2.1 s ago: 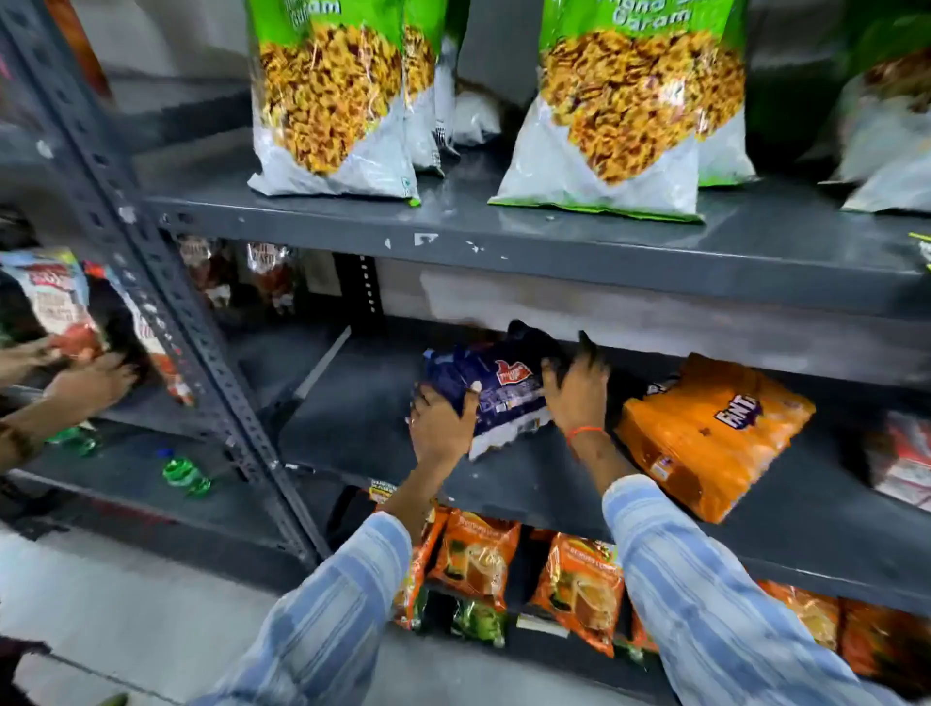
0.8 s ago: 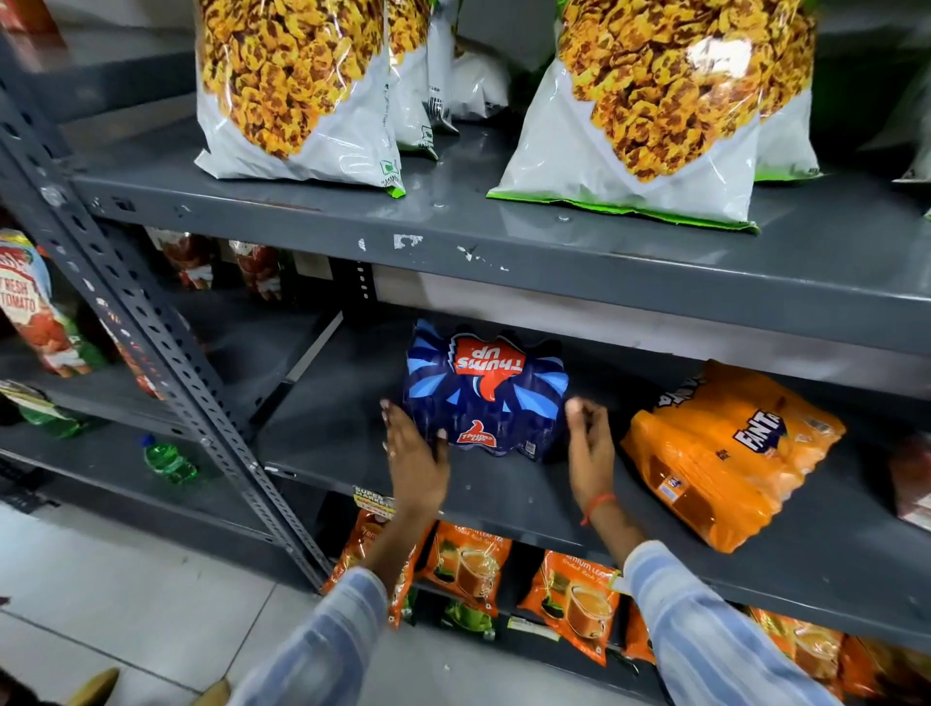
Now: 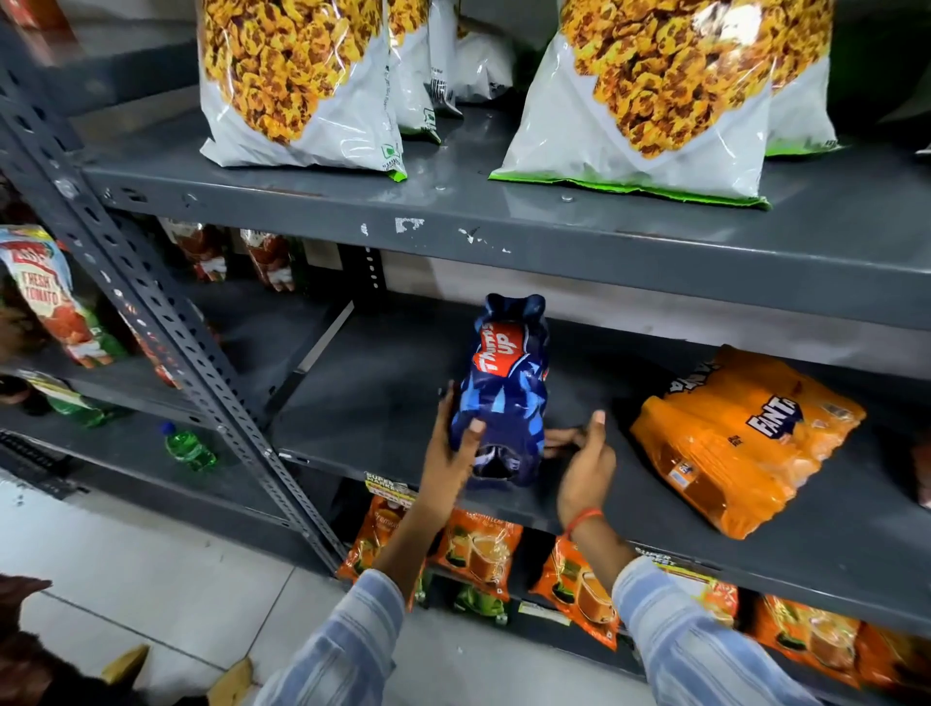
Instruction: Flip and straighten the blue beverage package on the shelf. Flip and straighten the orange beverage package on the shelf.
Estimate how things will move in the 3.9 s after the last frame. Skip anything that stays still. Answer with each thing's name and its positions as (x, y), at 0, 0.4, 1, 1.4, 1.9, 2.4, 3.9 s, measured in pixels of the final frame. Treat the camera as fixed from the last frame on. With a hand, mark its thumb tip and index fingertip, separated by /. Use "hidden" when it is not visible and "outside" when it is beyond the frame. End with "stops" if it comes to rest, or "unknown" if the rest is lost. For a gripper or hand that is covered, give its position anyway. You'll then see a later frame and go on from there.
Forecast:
blue Thums Up bottle pack: (503, 387) (495, 376) (483, 403) (474, 413) (464, 414) stops
orange Fanta bottle pack: (745, 437) (745, 437) (745, 437) (745, 437) (745, 437) (745, 437) (767, 443)
left hand: (486, 409)/(439, 386) (521, 418)/(417, 401) (438, 425)/(413, 384) (414, 420)/(399, 401) (434, 413)/(375, 381) (670, 432)/(619, 370) (817, 512)/(691, 464)
right hand: (594, 417)/(540, 439) (584, 411)/(522, 438) (583, 390)/(548, 401) (564, 389)/(529, 398) (588, 402)/(564, 397) (720, 373)/(722, 352) (895, 413)/(831, 410)

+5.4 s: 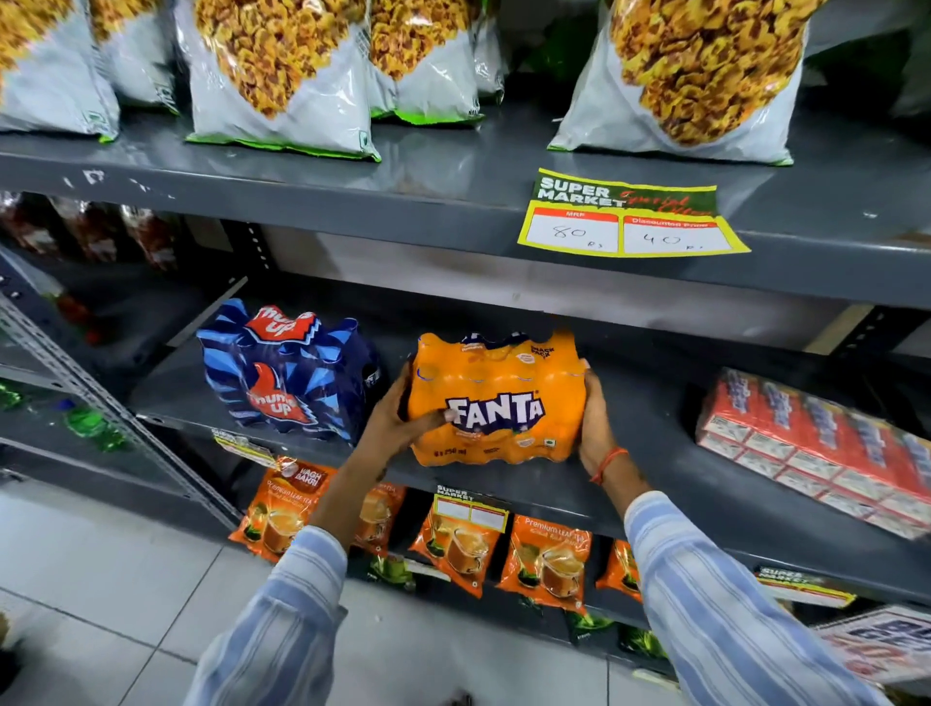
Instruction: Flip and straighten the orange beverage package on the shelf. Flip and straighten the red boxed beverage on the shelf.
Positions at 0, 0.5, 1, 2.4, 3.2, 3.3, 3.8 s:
orange Fanta bottle pack: (496, 399) (470, 406) stops
red juice carton multipack: (819, 448) (819, 448) (819, 448) (715, 431) (691, 441) (689, 451) (668, 439)
left hand: (458, 412)/(418, 366) (415, 406)/(400, 376) (457, 379)/(398, 333) (724, 460)/(695, 427) (889, 538)/(721, 456) (830, 526)/(726, 451) (747, 520)/(663, 443)

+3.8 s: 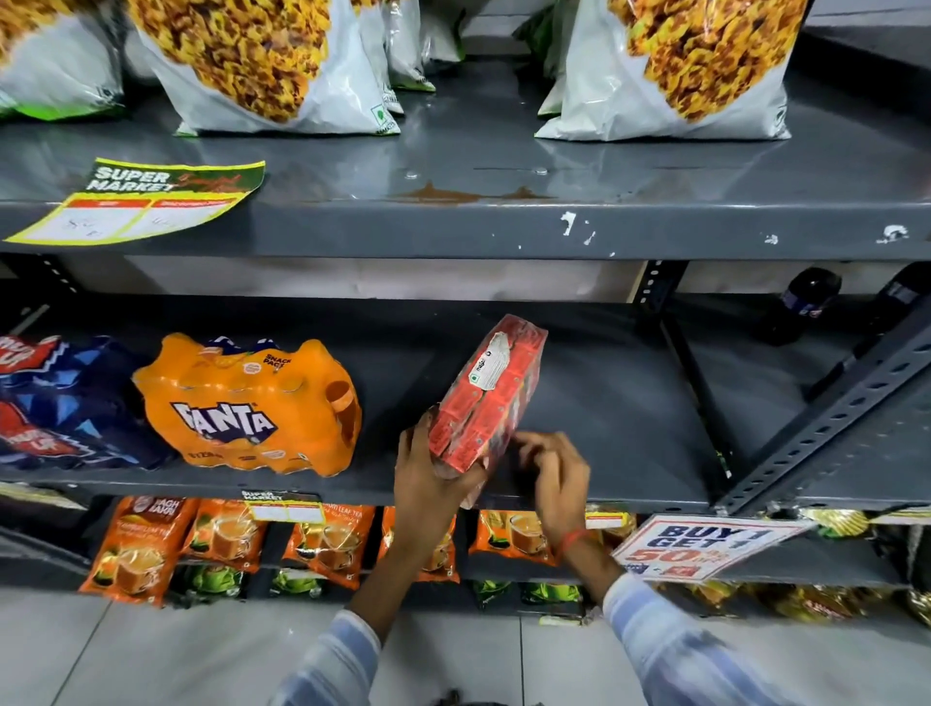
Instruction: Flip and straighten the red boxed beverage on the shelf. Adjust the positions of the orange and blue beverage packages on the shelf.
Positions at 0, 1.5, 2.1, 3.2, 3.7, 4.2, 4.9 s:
orange Fanta bottle pack: (250, 403) (250, 403) (250, 403) (250, 403) (250, 403) (235, 405) (293, 416)
red juice carton multipack: (489, 403) (456, 428) (514, 439) (540, 437) (583, 440) stops
left hand: (485, 468)/(435, 410) (373, 452)/(362, 438) (433, 462)/(427, 453) (463, 459)/(430, 429) (248, 408)/(189, 377) (196, 416)/(151, 386) (269, 438)/(207, 398)
right hand: (547, 439)/(520, 428) (548, 418)/(536, 410) (610, 433)/(598, 424) (638, 432)/(657, 416) (349, 380)/(374, 347) (299, 398)/(324, 375) (364, 416)/(384, 391)

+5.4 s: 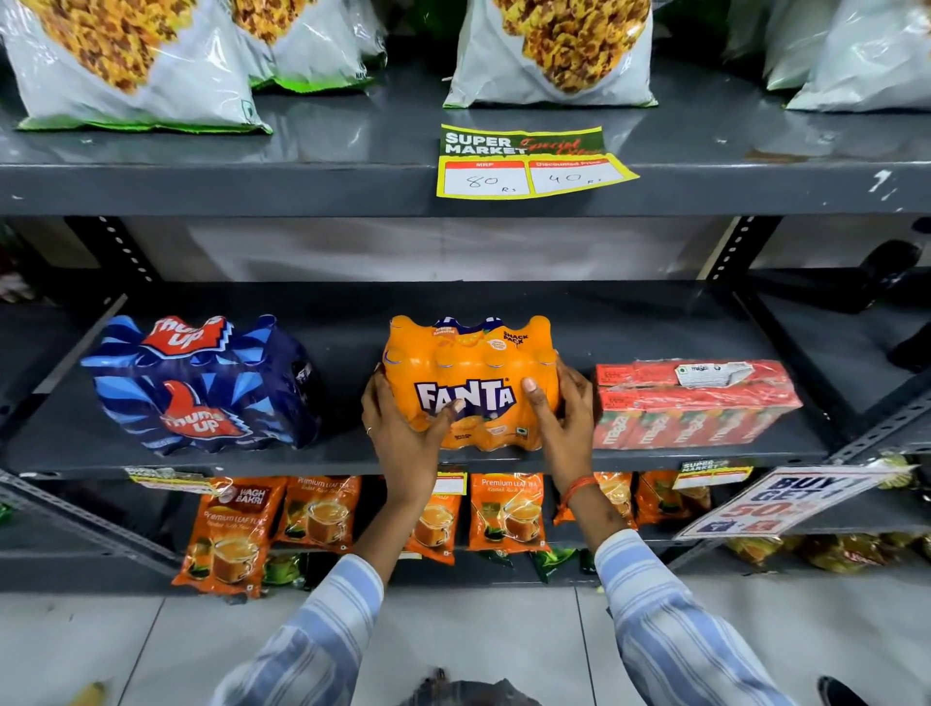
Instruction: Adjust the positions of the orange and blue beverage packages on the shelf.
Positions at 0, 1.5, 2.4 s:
blue Thums Up bottle pack: (204, 383) (262, 379) (285, 379)
orange Fanta bottle pack: (470, 383) (439, 382) (439, 382)
left hand: (458, 401)/(388, 368) (178, 385)/(132, 369) (200, 386)/(159, 371)
right hand: (530, 383)/(549, 355) (267, 383)/(291, 351) (295, 386)/(323, 355)

